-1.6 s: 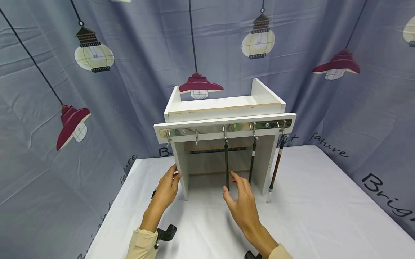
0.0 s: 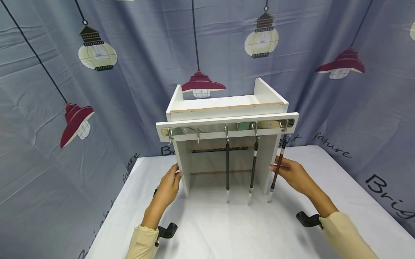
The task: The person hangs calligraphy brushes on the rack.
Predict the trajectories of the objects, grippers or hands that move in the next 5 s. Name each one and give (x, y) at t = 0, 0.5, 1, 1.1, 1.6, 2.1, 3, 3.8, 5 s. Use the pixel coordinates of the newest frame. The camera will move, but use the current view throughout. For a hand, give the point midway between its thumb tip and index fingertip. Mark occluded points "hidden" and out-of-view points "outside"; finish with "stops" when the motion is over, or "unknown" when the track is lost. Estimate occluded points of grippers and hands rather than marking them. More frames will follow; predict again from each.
dark brown calligraphy brush with white band: hidden hidden (154, 225) (154, 225) (154, 225) (154, 225) (153, 227) (152, 226) (163, 213)
left hand: (187, 167) (183, 175) (164, 200) (163, 206) (164, 215) (163, 217) (162, 217) (162, 217) (172, 207)

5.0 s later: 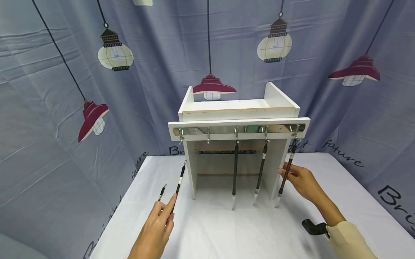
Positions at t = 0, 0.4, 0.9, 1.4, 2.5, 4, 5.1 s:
dark brown calligraphy brush with white band: (171, 210) (184, 201) (193, 196) (194, 195) (197, 194) (204, 185) (209, 176)
left hand: (180, 204) (191, 196) (200, 191) (202, 189) (204, 187) (209, 185) (215, 180)

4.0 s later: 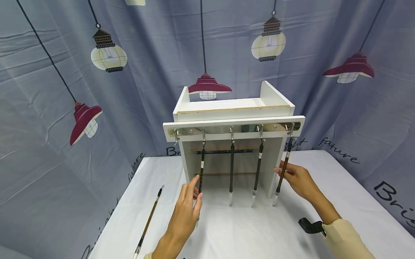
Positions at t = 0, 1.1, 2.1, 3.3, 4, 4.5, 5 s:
dark brown calligraphy brush with white band: (200, 186) (205, 176) stops
left hand: (206, 186) (211, 180) (190, 183) (158, 214) (158, 213) (158, 213) (158, 210)

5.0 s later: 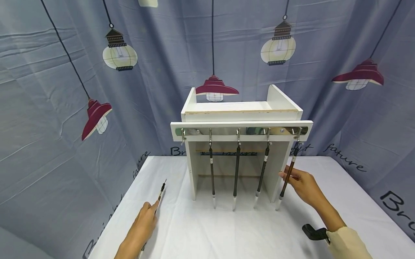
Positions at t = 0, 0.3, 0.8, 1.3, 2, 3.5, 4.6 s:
light brown calligraphy brush: (152, 219) (154, 215) (157, 209) (164, 203) (170, 198) (173, 197) (173, 197)
left hand: (162, 208) (164, 203) (166, 198) (173, 194) (177, 192) (181, 188) (181, 188)

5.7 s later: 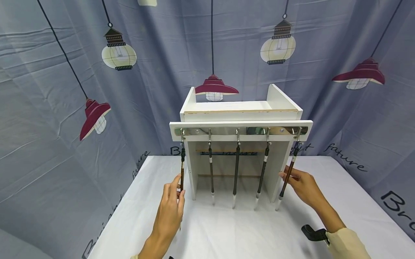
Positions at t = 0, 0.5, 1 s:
light brown calligraphy brush: (182, 187) (185, 180) (187, 177)
left hand: (187, 184) (190, 179) (192, 176)

